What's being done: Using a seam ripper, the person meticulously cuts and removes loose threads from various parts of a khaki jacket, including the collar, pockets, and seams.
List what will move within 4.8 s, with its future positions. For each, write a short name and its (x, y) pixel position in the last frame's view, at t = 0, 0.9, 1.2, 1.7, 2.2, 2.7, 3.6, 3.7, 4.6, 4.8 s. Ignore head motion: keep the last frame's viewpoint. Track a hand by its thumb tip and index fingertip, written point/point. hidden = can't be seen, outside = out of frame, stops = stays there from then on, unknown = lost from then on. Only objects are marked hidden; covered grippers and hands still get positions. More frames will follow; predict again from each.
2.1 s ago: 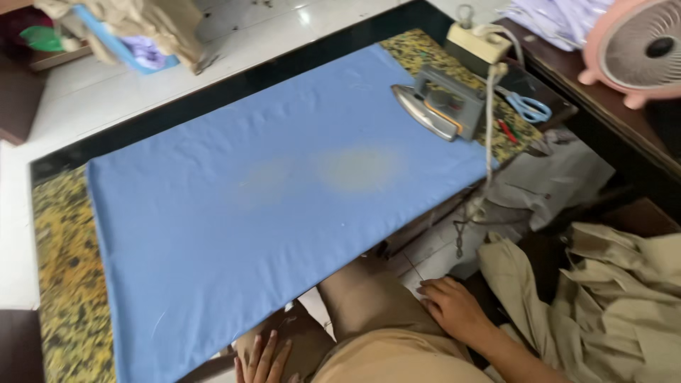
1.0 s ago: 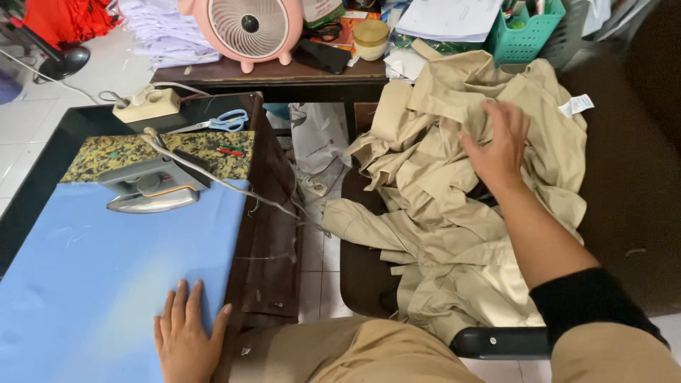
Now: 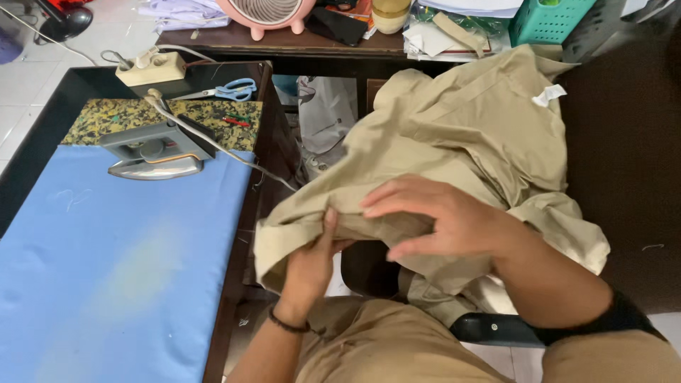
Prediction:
khaki jacket: (447, 160) (451, 173) (446, 199) (380, 236) (413, 215) (360, 239) (71, 381) outside outside outside
left hand: (341, 219)/(337, 208) (354, 210)/(355, 211) (327, 199)/(336, 200) (298, 236)/(278, 217) (231, 240)/(239, 230) (156, 247)/(153, 239) outside outside outside outside
right hand: (395, 268)/(365, 224) (423, 239)/(425, 205) (453, 178)/(448, 166) (283, 165)/(274, 179) (442, 190)/(434, 178) (400, 287)/(386, 199) (267, 298)/(248, 270) (280, 321)/(251, 270) (56, 341)/(49, 336) (41, 351)/(62, 325)

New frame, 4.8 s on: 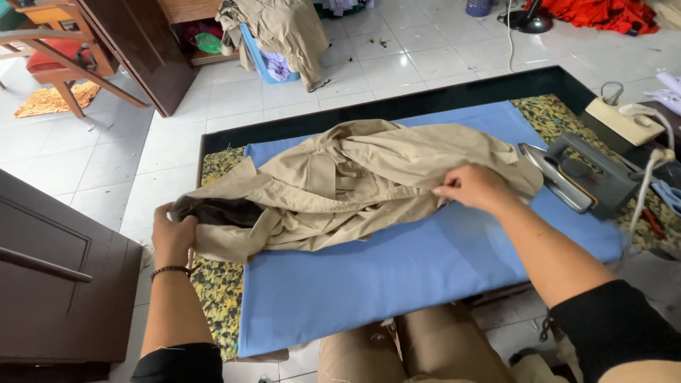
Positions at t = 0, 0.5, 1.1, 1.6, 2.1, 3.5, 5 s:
khaki jacket: (351, 183) (349, 159) (369, 152) (358, 159) (358, 165) (363, 176) (381, 178)
left hand: (197, 220)/(176, 210) (182, 180)/(171, 178) (251, 158)/(210, 152) (345, 186)/(333, 162) (337, 197)/(333, 179) (339, 214)/(341, 188) (344, 217)/(343, 192)
right hand: (433, 191)/(442, 190) (438, 185)/(435, 149) (495, 154)/(494, 134) (490, 178)/(488, 166) (480, 195)/(479, 190) (525, 271)/(527, 256) (575, 238)/(580, 233)

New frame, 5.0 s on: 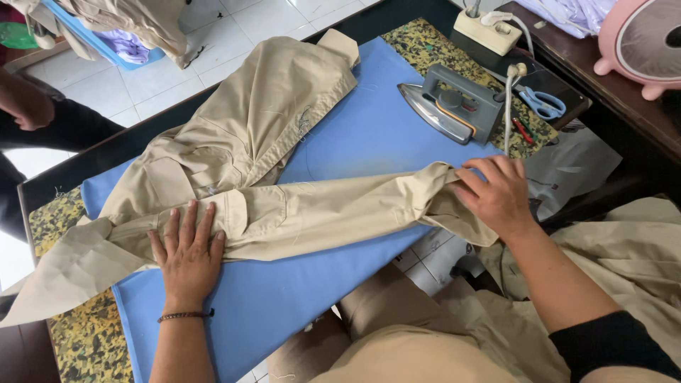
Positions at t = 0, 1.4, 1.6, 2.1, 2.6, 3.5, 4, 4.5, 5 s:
khaki jacket: (245, 186) (245, 190) (242, 189) (250, 201) (245, 199) (233, 204) (230, 205) (230, 203) (236, 200)
red-handled thread snips: (522, 130) (522, 130) (522, 130) (523, 129) (505, 168) (325, 232) (308, 234) (311, 234) (326, 178)
left hand: (224, 241)/(212, 212) (257, 265)/(238, 238) (242, 265)/(248, 253) (258, 294)/(265, 284) (320, 231)/(308, 221) (293, 229)/(290, 231) (291, 227)/(289, 229) (287, 226)/(285, 229) (288, 246)/(285, 249)
right hand: (456, 184)/(459, 178) (509, 172)/(509, 163) (519, 191)/(510, 183) (526, 128)/(525, 123) (510, 155)/(517, 139) (325, 243)/(319, 229) (311, 242)/(317, 235) (312, 243)/(318, 235) (315, 192)/(319, 191)

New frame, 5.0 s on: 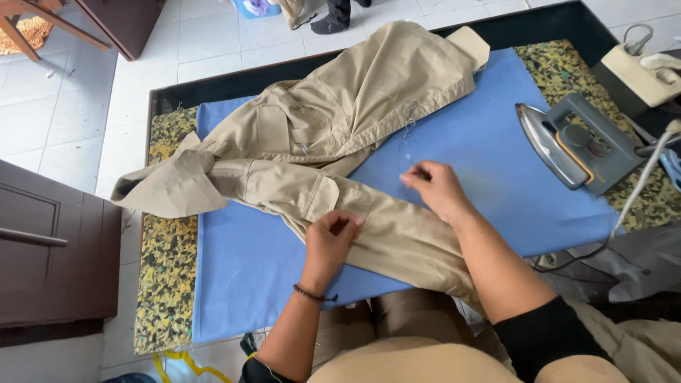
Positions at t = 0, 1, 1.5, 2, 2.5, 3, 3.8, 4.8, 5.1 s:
red-handled thread snips: (419, 173) (386, 290) (396, 276) (335, 351) (426, 309) (472, 267) (568, 183) (597, 238) (572, 222)
left hand: (363, 225)/(358, 226) (327, 328)/(331, 324) unknown
right hand: (403, 183)/(407, 184) (372, 302)/(365, 294) (376, 281)/(376, 279) (350, 336)/(327, 348) (401, 308)/(395, 301) (449, 260)/(453, 269) (543, 179)/(542, 181) (544, 225)/(565, 200) (524, 215)/(533, 211)

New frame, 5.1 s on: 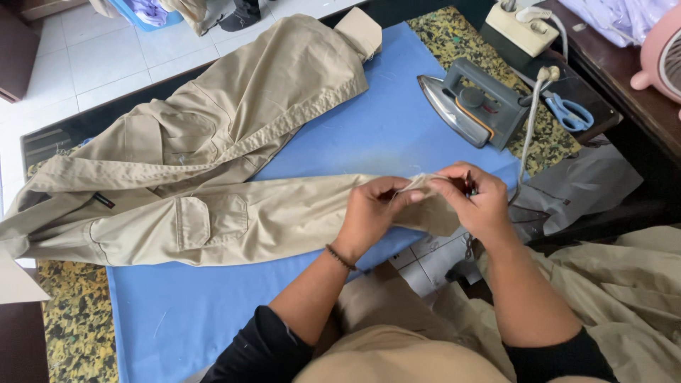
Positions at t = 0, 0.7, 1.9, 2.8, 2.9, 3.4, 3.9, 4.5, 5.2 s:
khaki jacket: (234, 176) (215, 185) (220, 180) stops
red-handled thread snips: (469, 185) (421, 218) (405, 230) (412, 244) (409, 244) (403, 244) (413, 238) (397, 233) (385, 224)
left hand: (425, 201)/(416, 192) (378, 253)/(366, 237) (389, 267)/(384, 250) (382, 258)/(380, 255) (383, 259)/(380, 255) (385, 264)/(384, 259) (383, 259)/(382, 255) (383, 248)/(381, 240) (375, 237)/(369, 225)
right hand: (431, 187)/(438, 182) (409, 230)/(409, 194) (379, 255)/(387, 229) (404, 253)/(404, 237) (400, 253)/(401, 240) (398, 253)/(401, 246) (404, 244)/(407, 238) (391, 238)/(395, 231) (381, 230)/(385, 224)

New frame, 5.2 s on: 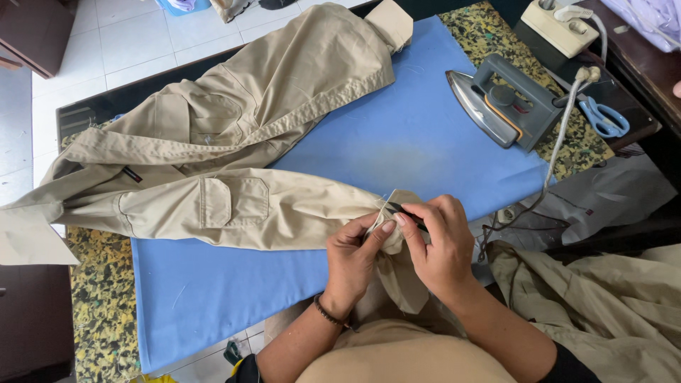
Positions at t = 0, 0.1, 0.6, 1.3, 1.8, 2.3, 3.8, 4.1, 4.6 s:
red-handled thread snips: (406, 215) (405, 214) (406, 216) (427, 209) (419, 204) (401, 187) (394, 217) (394, 217) (409, 194)
left hand: (394, 228)/(389, 216) (395, 227)/(390, 216) (396, 229)/(390, 220) (398, 236)/(384, 227) (376, 233)/(384, 225) (374, 223)/(375, 226) (368, 224)/(372, 233) (369, 226)/(374, 233) (374, 227)/(376, 231)
right hand: (402, 220)/(406, 215) (400, 220)/(405, 215) (400, 219)/(405, 217) (404, 214)/(410, 219) (383, 217)/(387, 210) (405, 195)/(388, 186) (390, 220)/(390, 217) (391, 219)/(389, 219) (386, 201)/(386, 211)

